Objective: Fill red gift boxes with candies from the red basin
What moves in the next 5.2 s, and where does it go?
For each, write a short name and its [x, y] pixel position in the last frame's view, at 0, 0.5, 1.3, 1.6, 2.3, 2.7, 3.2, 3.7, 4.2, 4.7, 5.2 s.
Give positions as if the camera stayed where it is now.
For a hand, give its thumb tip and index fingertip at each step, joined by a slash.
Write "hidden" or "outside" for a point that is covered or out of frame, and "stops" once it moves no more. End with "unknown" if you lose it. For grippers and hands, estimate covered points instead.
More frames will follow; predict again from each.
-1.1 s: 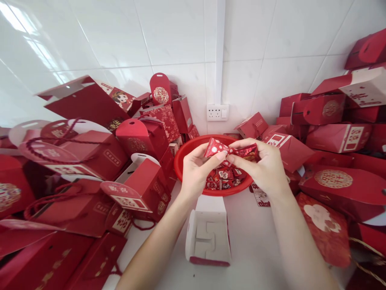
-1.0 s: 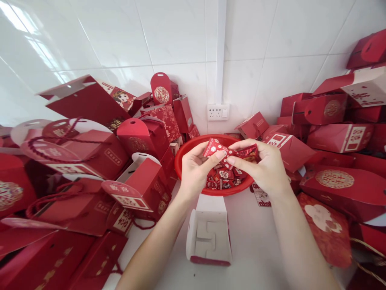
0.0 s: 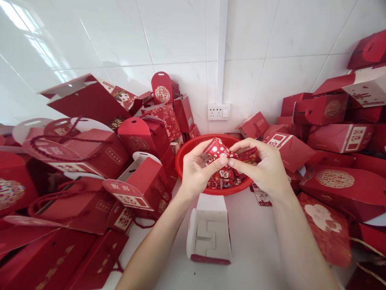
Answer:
bunch of red wrapped candies: [245, 155] [243, 154] [249, 149] [244, 148] [230, 158] [231, 159] [229, 163] [231, 161] [234, 158] [232, 160] [236, 159]
red candy with white dots: [217, 149] [217, 149] [207, 149] [198, 157] hidden hidden hidden hidden hidden hidden hidden
shiny red candy packet: hidden hidden hidden hidden hidden [215, 172] [215, 167] [215, 162] [214, 164] [224, 163] [231, 163]
left hand: [230, 159]/[221, 143] [229, 158]/[222, 143] [216, 157]/[212, 142] [200, 162]/[202, 147] [207, 193]/[214, 190] [209, 171]/[216, 169] [212, 162]/[211, 159] [213, 154]/[211, 155] [213, 164]/[210, 153] [222, 164]/[219, 154] [219, 179]/[224, 174]
right hand: [227, 159]/[230, 153] [227, 158]/[228, 153] [234, 151]/[236, 148] [233, 145]/[233, 145] [217, 164]/[220, 164] [222, 160]/[223, 161] [218, 170]/[220, 162] [220, 168]/[222, 160] [225, 155]/[226, 158] [222, 153]/[221, 159] [228, 152]/[230, 152]

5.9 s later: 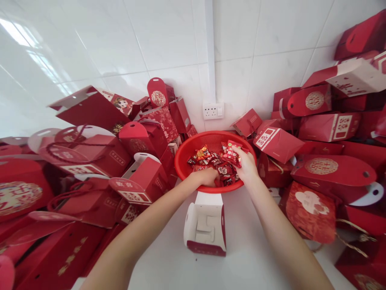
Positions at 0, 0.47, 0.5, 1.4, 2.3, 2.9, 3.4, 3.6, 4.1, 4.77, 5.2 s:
bunch of red wrapped candies: [232, 154] [233, 153] [233, 153] [235, 152] [235, 152] [235, 152] [228, 153] [230, 154] [245, 155] [213, 197] [211, 197]
small orange-red candy packet: hidden hidden hidden hidden hidden [213, 144] [200, 151] [195, 153] [204, 229] stops
left hand: [212, 187]/[219, 189] [225, 185]/[234, 186] [226, 184]/[236, 185] [229, 165]/[232, 166] [226, 186]/[228, 182] [223, 154]/[220, 147] [209, 158]/[212, 153] [206, 158]/[209, 157] [199, 201]/[202, 204] [195, 200]/[205, 195] [191, 202]/[191, 203]
right hand: [229, 145]/[232, 145] [232, 145]/[235, 144] [233, 145]/[235, 144] [237, 143]/[239, 143] [235, 142]/[238, 144] [232, 140]/[235, 140] [212, 154]/[215, 151] [211, 155]/[215, 149] [219, 163]/[224, 158] [205, 206]/[199, 209] [197, 204]/[194, 207]

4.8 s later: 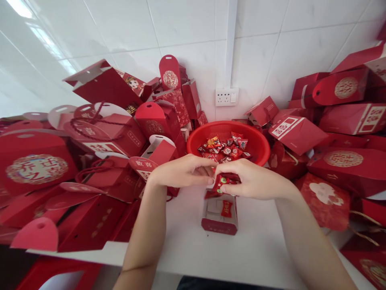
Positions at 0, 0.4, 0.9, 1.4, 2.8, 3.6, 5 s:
bunch of red wrapped candies: [224, 182] [222, 182] [225, 168] [222, 207] [222, 207] [222, 207] hidden
left hand: [214, 182]/[222, 178] [209, 184]/[208, 184] [208, 183]/[207, 183] [203, 193]/[207, 186] [200, 197]/[204, 188] [208, 191]/[214, 191] [207, 209]/[198, 180]
right hand: [223, 187]/[218, 190] [216, 186]/[213, 188] [213, 170]/[221, 171] [213, 180]/[212, 184] [227, 208]/[223, 216] [249, 229]/[250, 225] [236, 248]/[224, 212]

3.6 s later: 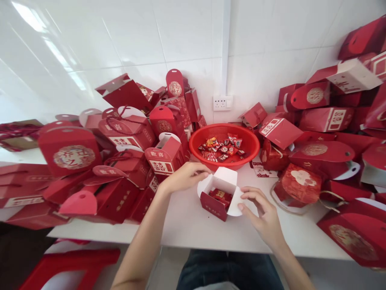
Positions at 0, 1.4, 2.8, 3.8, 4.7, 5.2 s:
red gift box with rounded flaps and gold emblem: [219, 196] [215, 198] [213, 183] hidden [89, 145] [97, 150]
left hand: [208, 174]/[213, 176] [207, 190]/[200, 169] [220, 191]/[215, 172] unknown
right hand: [241, 203]/[242, 201] [230, 213]/[221, 190] [222, 189]/[220, 175] [229, 187]/[227, 176] [227, 189]/[223, 185] [226, 191]/[222, 188]

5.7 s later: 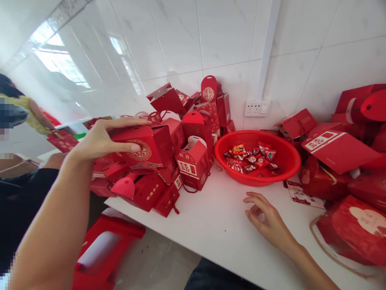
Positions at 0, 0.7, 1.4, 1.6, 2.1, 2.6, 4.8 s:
red gift box with rounded flaps and gold emblem: [142, 147] [147, 146] [126, 145] [139, 144] [147, 149] stops
left hand: [147, 147]/[148, 125] [150, 146]/[147, 128] [134, 146]/[118, 125] [147, 148]/[132, 127] [154, 150]/[140, 134] [157, 158]/[128, 128] unknown
right hand: [248, 209]/[243, 204] [247, 212]/[242, 208] [247, 212]/[241, 208] [247, 212]/[241, 208] [247, 212]/[241, 208] [247, 212]/[241, 208] [296, 197]/[289, 189]

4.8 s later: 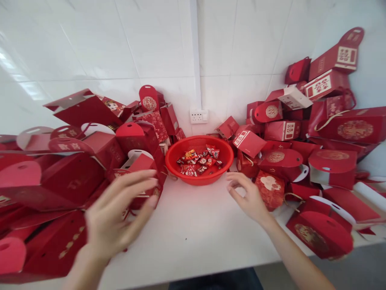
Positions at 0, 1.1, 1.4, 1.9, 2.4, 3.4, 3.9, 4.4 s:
red gift box with cord handle and cream label: [249, 142] [250, 125] [210, 184] [200, 196] [200, 205] [206, 207] stops
right hand: [230, 185]/[226, 180] [244, 128]/[260, 108] [227, 188]/[224, 166] [216, 209]/[212, 180] [218, 199]/[214, 187] [227, 202]/[221, 186] [213, 156]/[212, 155] [204, 158]/[204, 157]

